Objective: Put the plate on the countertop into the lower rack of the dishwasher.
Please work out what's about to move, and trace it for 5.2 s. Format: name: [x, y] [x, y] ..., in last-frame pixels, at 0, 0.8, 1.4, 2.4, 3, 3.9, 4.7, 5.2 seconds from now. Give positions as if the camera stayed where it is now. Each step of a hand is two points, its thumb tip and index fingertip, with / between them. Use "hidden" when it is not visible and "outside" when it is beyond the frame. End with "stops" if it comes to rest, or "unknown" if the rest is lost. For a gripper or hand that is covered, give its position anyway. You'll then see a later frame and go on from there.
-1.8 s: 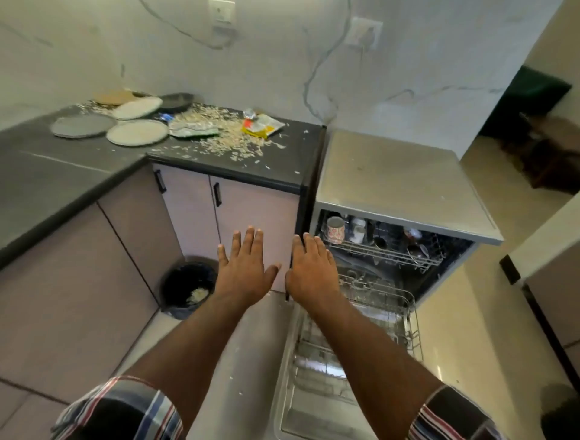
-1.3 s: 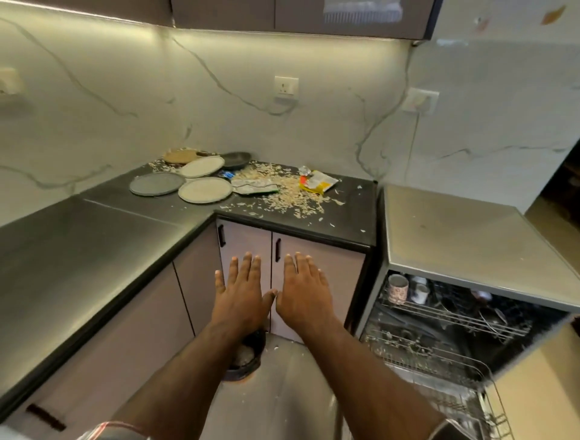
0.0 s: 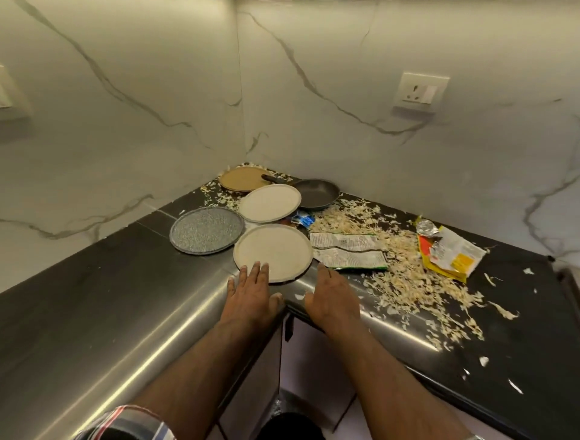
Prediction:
small cream plate: [270, 203] [270, 203] [270, 201] [274, 207] [255, 245] [352, 275] outside outside
left hand: [278, 290]/[262, 260] [276, 235]/[262, 219] [275, 229]/[264, 213] [260, 228]/[255, 224] [236, 264]/[230, 256] [306, 274]/[303, 258] outside/[406, 421] outside
right hand: [308, 291]/[321, 264] [291, 221]/[299, 218] [284, 208]/[287, 211] [296, 222]/[297, 221] [302, 257]/[318, 256] [402, 282]/[396, 276] outside outside

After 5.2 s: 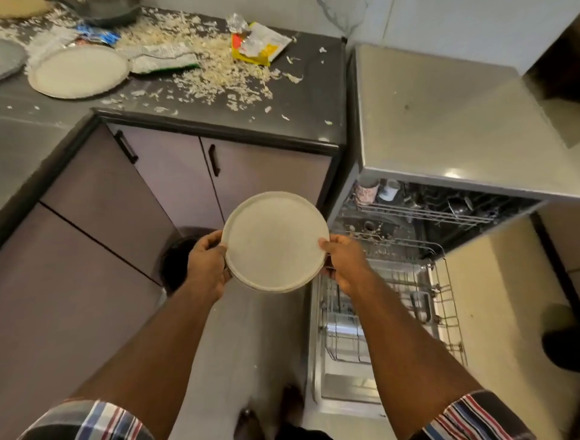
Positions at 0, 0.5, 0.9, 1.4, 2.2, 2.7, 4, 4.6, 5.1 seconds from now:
small cream plate: [275, 241] [355, 293] [424, 287] [442, 273] [430, 270] [427, 269] [429, 264] stops
left hand: [226, 242]/[226, 234] [336, 286]/[338, 284] [422, 292]/[414, 285] [421, 275]/[411, 271] [415, 274]/[403, 269] [413, 272]/[400, 264] [353, 260]/[324, 235] [159, 198]/[114, 164] [99, 106]/[61, 79]
right hand: [320, 242]/[318, 241] [411, 301]/[408, 295] [471, 295]/[473, 292] [470, 276]/[474, 273] [452, 271]/[456, 266] [447, 275]/[459, 267] [359, 269]/[362, 239] [168, 200]/[168, 140] [131, 109]/[131, 66]

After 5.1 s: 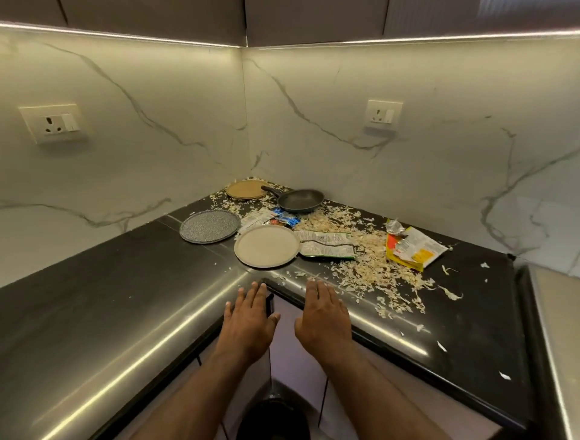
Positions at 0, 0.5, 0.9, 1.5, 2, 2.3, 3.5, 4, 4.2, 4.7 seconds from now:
large cream round tray: [266, 246] [266, 246] [266, 245] [279, 240] [304, 271] [310, 311] outside outside outside outside
left hand: [277, 308]/[260, 278] [255, 260]/[242, 244] [245, 243]/[234, 237] [249, 242]/[245, 239] [265, 277]/[265, 267] [270, 309]/[270, 295] outside outside outside outside
right hand: [298, 313]/[311, 278] [286, 264]/[298, 254] [284, 247]/[297, 248] [309, 228]/[308, 232] [344, 264]/[345, 261] [348, 317]/[360, 306] outside outside outside outside

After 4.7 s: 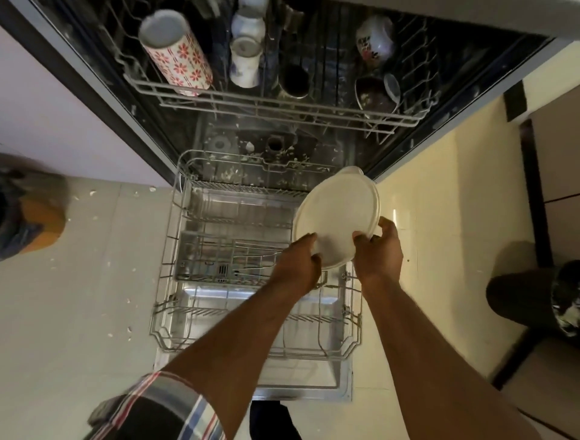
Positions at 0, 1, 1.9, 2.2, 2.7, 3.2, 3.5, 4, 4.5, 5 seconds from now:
large cream round tray: [336, 219] [319, 203] [312, 207] stops
left hand: [317, 254]/[313, 232] [316, 240]/[320, 226] [300, 246]/[290, 227] [297, 250]/[289, 230] [294, 248]/[284, 225] [291, 250]/[281, 228] [289, 248]/[279, 225] [280, 243]/[262, 209] outside unknown
right hand: [360, 230]/[374, 217] [327, 216]/[338, 203] [319, 228]/[333, 215] [324, 227]/[328, 220] [323, 227]/[329, 219] [317, 228]/[325, 223] [310, 234]/[320, 232] [282, 242]/[298, 210] outside unknown

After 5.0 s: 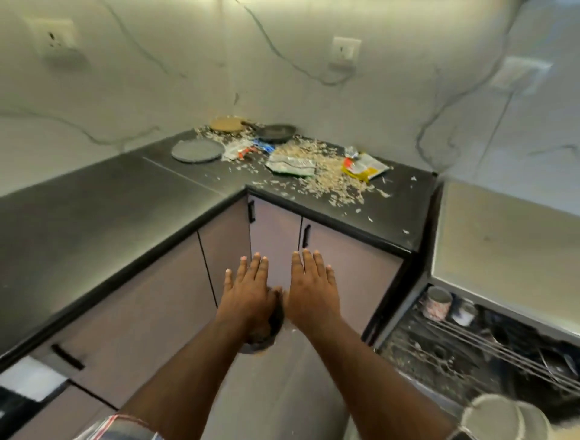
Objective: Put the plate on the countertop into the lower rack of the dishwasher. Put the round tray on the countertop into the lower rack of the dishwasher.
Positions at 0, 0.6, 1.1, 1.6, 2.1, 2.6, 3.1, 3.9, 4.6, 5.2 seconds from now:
gray speckled round plate: [198, 151] [198, 151] [198, 151] [199, 154] [199, 158] [199, 156] [222, 155] [277, 203] [314, 289] [415, 383]
left hand: [279, 281]/[263, 253] [249, 199]/[237, 181] [216, 167]/[205, 156] [188, 154]/[177, 153] [182, 161]/[176, 163] [182, 154]/[179, 155] [201, 156]/[195, 152] [244, 203]/[240, 189] [272, 291]/[272, 273] [379, 390]/[375, 359]
right hand: [283, 282]/[297, 247] [258, 199]/[266, 173] [226, 166]/[234, 152] [210, 146]/[218, 150] [210, 150]/[213, 153] [215, 145]/[221, 149] [242, 147]/[241, 146] [304, 204]/[303, 203] [350, 306]/[352, 302] [478, 429]/[480, 420]

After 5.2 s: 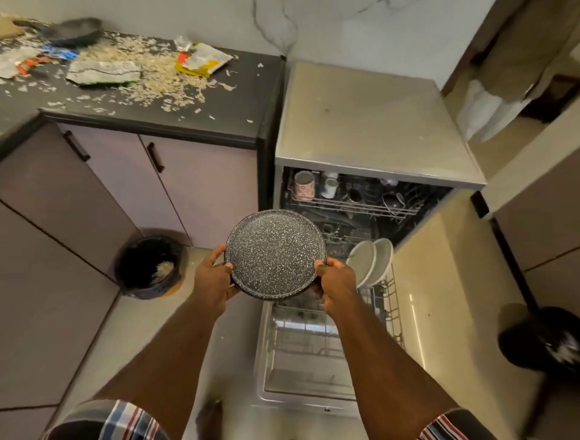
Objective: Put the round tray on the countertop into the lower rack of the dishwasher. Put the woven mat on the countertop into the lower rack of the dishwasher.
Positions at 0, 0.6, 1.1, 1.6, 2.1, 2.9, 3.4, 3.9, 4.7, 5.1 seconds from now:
gray speckled round plate: [275, 254] [333, 274] [358, 269] [364, 257] [359, 256] [350, 258] [351, 257] [351, 258] [346, 261] [346, 261]
left hand: [233, 270]/[227, 247] [299, 284]/[304, 265] [339, 280]/[336, 270] [347, 278]/[348, 269] [346, 275]/[343, 266] [340, 274]/[336, 266] [339, 276]/[335, 266] [341, 272]/[333, 265] [284, 253]/[270, 241] [129, 238]/[108, 220]
right hand: [315, 265]/[320, 259] [362, 287]/[365, 283] [371, 274]/[378, 271] [375, 261]/[380, 256] [367, 260]/[372, 254] [357, 264]/[358, 259] [359, 262]/[363, 258] [360, 265]/[365, 259] [283, 262]/[287, 233] [132, 240]/[137, 213]

